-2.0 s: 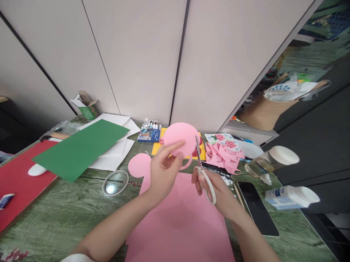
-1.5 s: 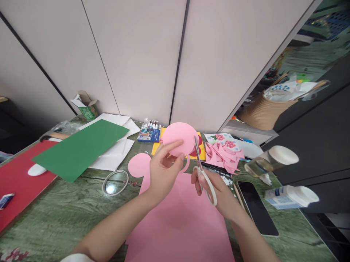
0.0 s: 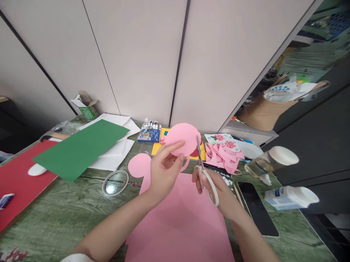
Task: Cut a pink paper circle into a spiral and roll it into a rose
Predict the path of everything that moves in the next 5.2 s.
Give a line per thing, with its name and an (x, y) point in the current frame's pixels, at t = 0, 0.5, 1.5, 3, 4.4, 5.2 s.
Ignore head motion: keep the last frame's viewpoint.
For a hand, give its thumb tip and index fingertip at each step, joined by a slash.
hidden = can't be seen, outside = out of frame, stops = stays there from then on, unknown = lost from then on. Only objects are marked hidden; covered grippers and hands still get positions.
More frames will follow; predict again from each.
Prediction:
left hand: (184, 156)/(184, 143) (180, 153)/(183, 143) (182, 154)/(183, 143) (180, 152)/(179, 142) (181, 151)/(178, 139) (181, 154)/(181, 142)

